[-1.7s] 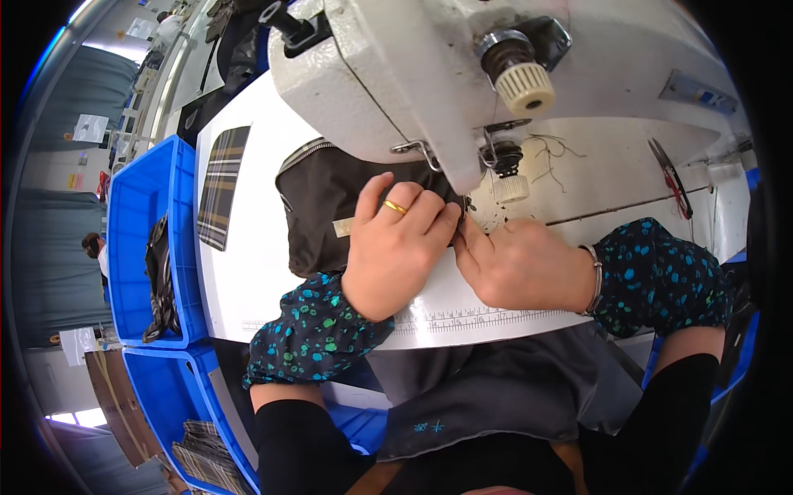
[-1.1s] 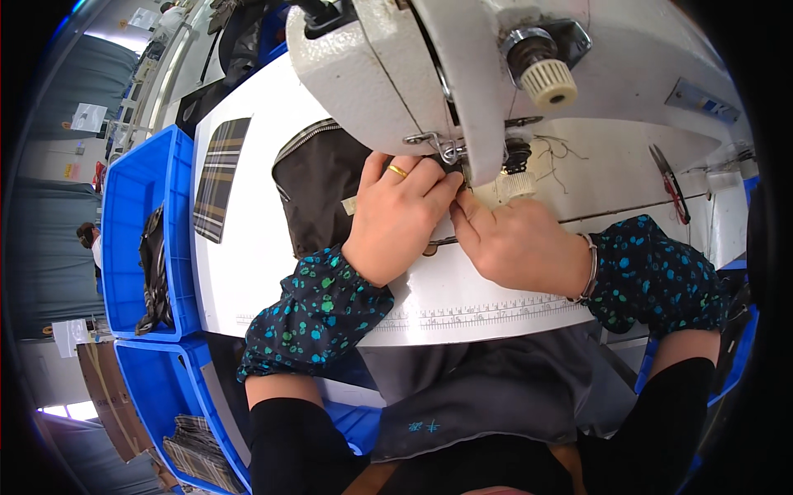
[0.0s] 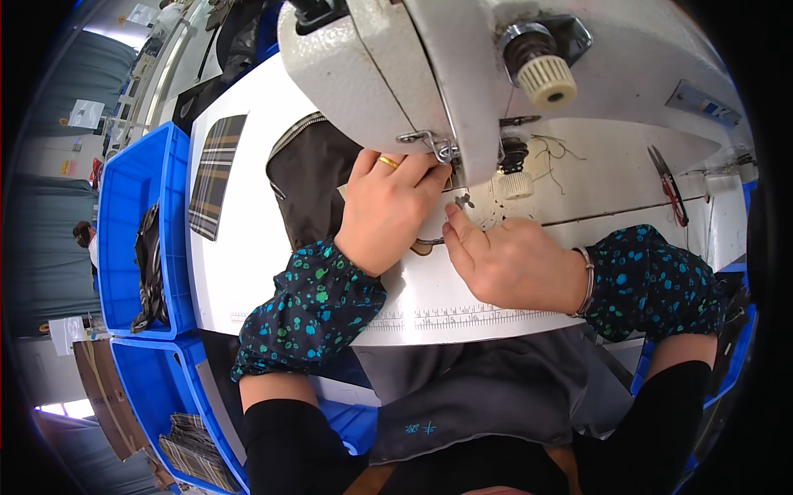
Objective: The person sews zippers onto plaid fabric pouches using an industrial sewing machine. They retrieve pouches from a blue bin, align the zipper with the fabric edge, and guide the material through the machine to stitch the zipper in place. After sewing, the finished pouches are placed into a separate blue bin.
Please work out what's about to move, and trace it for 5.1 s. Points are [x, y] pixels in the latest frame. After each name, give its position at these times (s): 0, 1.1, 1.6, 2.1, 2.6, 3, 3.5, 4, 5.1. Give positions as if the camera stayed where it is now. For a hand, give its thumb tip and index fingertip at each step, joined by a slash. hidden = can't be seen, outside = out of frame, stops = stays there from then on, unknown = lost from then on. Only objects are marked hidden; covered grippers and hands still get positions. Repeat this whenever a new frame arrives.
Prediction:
dark zippered pouch with metal tag: [335, 183] [371, 284] [392, 292] [391, 293] [406, 308] [415, 310] [418, 293] [393, 213] [417, 214]
left hand: [423, 193]/[444, 166] [427, 192]/[432, 180] [431, 205]/[440, 184] [429, 201]/[446, 174] [431, 224]/[438, 192] [443, 231]/[447, 202] [449, 214]/[444, 196] [429, 273]/[458, 237] [416, 216]/[438, 182]
right hand: [474, 257]/[463, 226] [459, 256]/[458, 223] [463, 254]/[471, 249] [462, 254]/[458, 235] [464, 273]/[463, 247] [488, 284]/[476, 249] [484, 252]/[484, 228] [486, 309]/[486, 283] [473, 241]/[471, 231]

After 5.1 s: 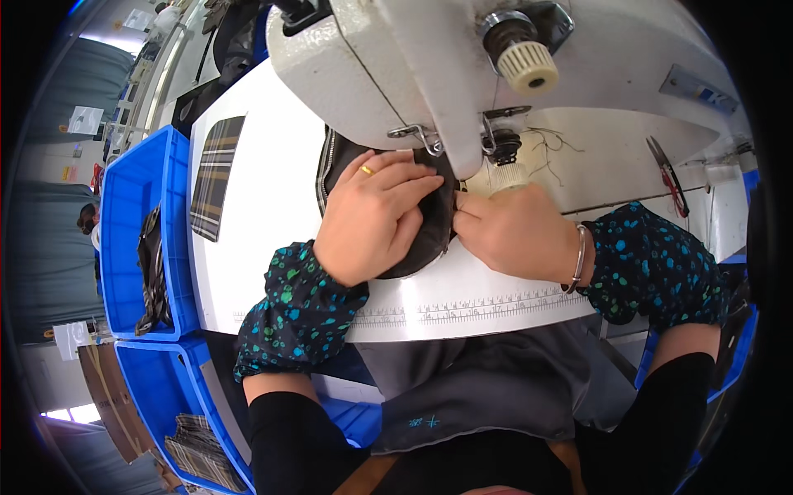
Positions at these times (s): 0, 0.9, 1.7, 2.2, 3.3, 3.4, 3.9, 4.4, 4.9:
dark zippered pouch with metal tag: [415, 210] [396, 180] [345, 143] [337, 132] [737, 313] [724, 299] [712, 285] stops
plaid fabric panel: [216, 177] [216, 177] [216, 177] [216, 177] [216, 177] [216, 177] [216, 177] [230, 174] [239, 176]
left hand: [413, 212]/[434, 177] [428, 264]/[445, 246] [417, 182]/[440, 156] [413, 180]/[425, 154] [435, 243]/[438, 229] [435, 246]/[436, 230] [454, 260]/[457, 243] [244, 207]/[237, 205] [247, 201]/[247, 202]
right hand: [471, 235]/[469, 226] [478, 266]/[474, 251] [479, 227]/[486, 222] [471, 228]/[475, 222] [714, 291]/[718, 268] [699, 298]/[709, 273] [661, 308]/[674, 285] [705, 259]/[707, 249] [685, 209]/[683, 195]

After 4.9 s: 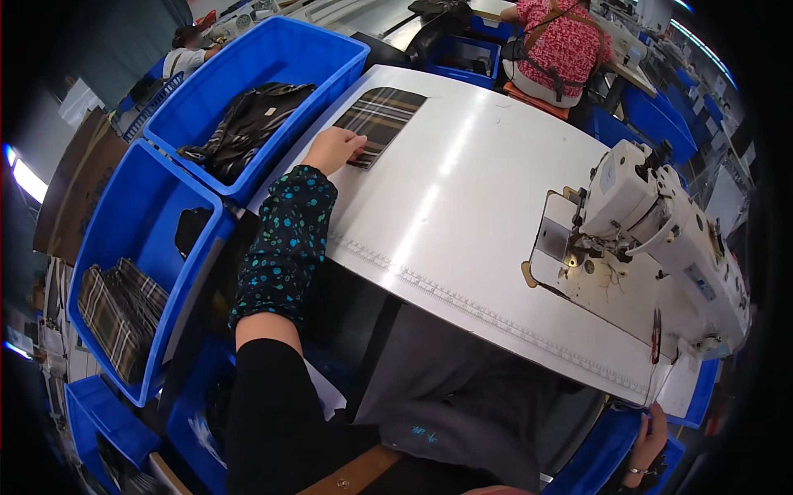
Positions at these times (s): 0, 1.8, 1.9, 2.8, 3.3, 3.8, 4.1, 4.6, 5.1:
dark zippered pouch with metal tag: hidden [187, 102] [188, 96] [488, 371] [502, 336] [507, 363] [458, 211] [486, 209] [496, 259]
plaid fabric panel: hidden [478, 239] [479, 239] [519, 243] [519, 243] [519, 243] [519, 243] [522, 263] [522, 296]
left hand: [366, 145]/[360, 145] [136, 99]/[126, 103] [126, 90]/[114, 95] [467, 336]/[505, 318] [431, 290]/[456, 237] [472, 334]/[498, 318] [384, 203]/[372, 166] [523, 199]/[516, 172] [540, 262]/[540, 242]
right hand: [648, 418]/[653, 407] [526, 300]/[527, 269] [531, 298]/[531, 267] [511, 345]/[521, 330] [565, 352]/[580, 338] [524, 372]/[540, 349] [552, 322]/[556, 298] [519, 308]/[523, 283] [523, 343]/[522, 318]

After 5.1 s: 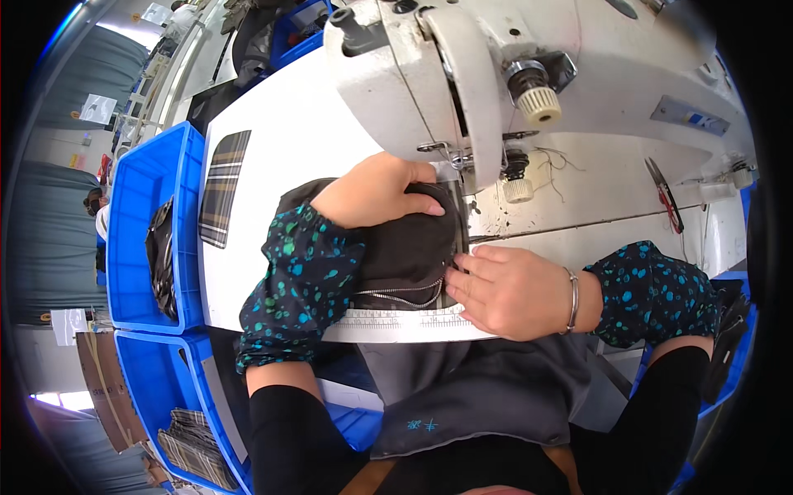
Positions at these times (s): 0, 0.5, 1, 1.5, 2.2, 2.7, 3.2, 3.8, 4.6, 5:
dark zippered pouch with metal tag: [384, 247] [388, 252] [389, 251] [390, 258] [397, 260] [385, 233] [383, 227] [368, 206] [361, 198] [353, 188]
plaid fabric panel: [403, 301] [425, 299] [418, 296] [420, 299] [422, 299] [426, 283] [427, 272] [331, 264] [332, 261] [331, 248]
left hand: [442, 212]/[432, 185] [440, 209]/[431, 191] [447, 187]/[439, 175] [446, 187]/[433, 182] [448, 187]/[433, 181] [447, 165]/[440, 154] [442, 156]/[435, 144] [446, 257]/[463, 228] [460, 222]/[467, 207] [450, 210]/[455, 198]
right hand: [474, 313]/[459, 286] [473, 268]/[469, 249] [484, 261]/[478, 239] [479, 264]/[474, 240] [485, 262]/[473, 236] [481, 241]/[475, 219] [484, 234]/[474, 209] [487, 285]/[483, 263] [488, 261]/[477, 234] [485, 245]/[477, 222]

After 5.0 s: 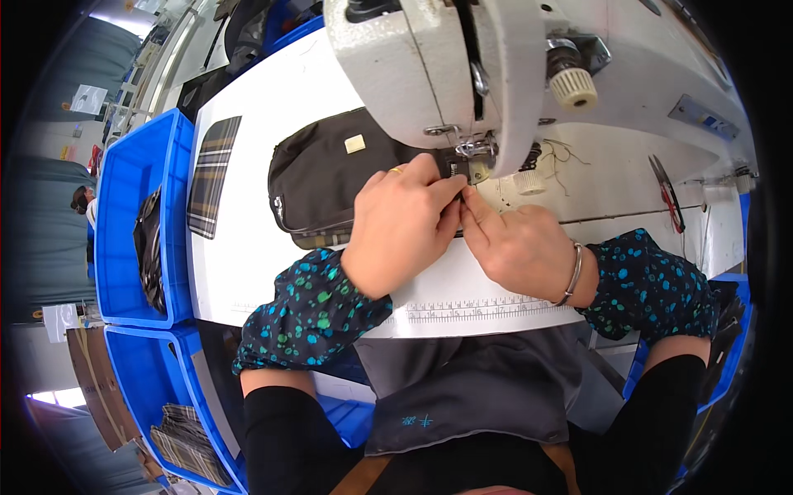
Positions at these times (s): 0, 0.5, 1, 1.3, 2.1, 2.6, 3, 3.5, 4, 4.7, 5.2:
dark zippered pouch with metal tag: [347, 176] [349, 178] [346, 175] [341, 180] [342, 177] [335, 181] [336, 185] [377, 277] [391, 266] [371, 215] [367, 219]
plaid fabric panel: [325, 239] [321, 234] [322, 235] [322, 240] [383, 271] [377, 283] [379, 281] [413, 297] [457, 264] [437, 206] [434, 199]
left hand: [449, 200]/[454, 187] [429, 225]/[457, 197] [432, 222]/[462, 192] [438, 206]/[458, 179] [426, 196]/[449, 163] [434, 202]/[452, 177] [425, 201]/[447, 178] [444, 213]/[449, 179] [410, 191]/[412, 168] [437, 271]/[458, 247] [438, 275]/[467, 250]
right hand: [484, 237]/[476, 213] [478, 256]/[466, 230] [477, 253]/[471, 231] [476, 234]/[468, 210] [472, 226]/[465, 208] [470, 230]/[459, 207] [471, 232]/[462, 207] [477, 231]/[475, 214] [483, 214]/[482, 204] [478, 315]/[484, 303] [485, 327]/[492, 315]

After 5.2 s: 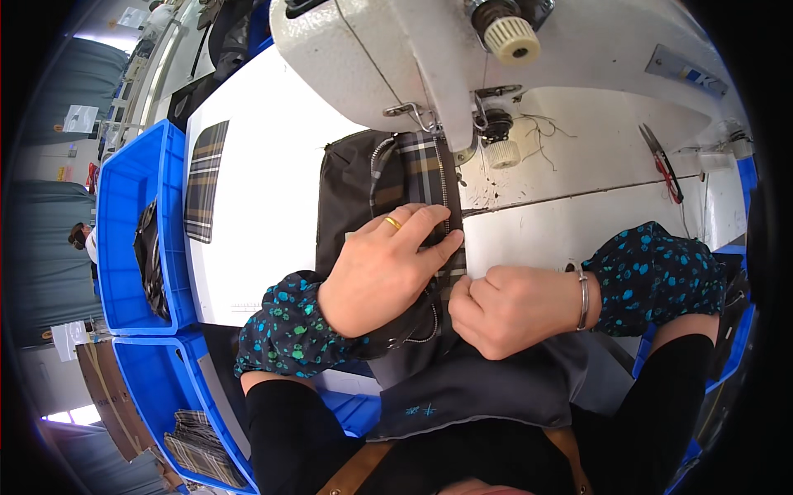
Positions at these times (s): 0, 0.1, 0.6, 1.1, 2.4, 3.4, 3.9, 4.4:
dark zippered pouch with metal tag: [353, 210] [354, 210] [347, 193] [344, 160] [340, 154] [357, 176] [357, 175] [343, 145]
plaid fabric panel: [419, 186] [420, 185] [418, 164] [438, 200] [417, 155] [417, 172] [420, 171] hidden
left hand: [428, 262]/[455, 235] [427, 262]/[454, 235] [419, 230]/[459, 204] [409, 189]/[433, 160] [424, 212]/[438, 197] [436, 259]/[447, 240] [439, 251]/[449, 236] [429, 186]/[444, 168]
right hand: [481, 312]/[486, 299] [478, 313]/[481, 297] [474, 290]/[471, 267] [465, 243]/[470, 230] [471, 219]/[466, 209] [483, 289]/[483, 266] [481, 281]/[477, 254] [471, 220]/[453, 195]

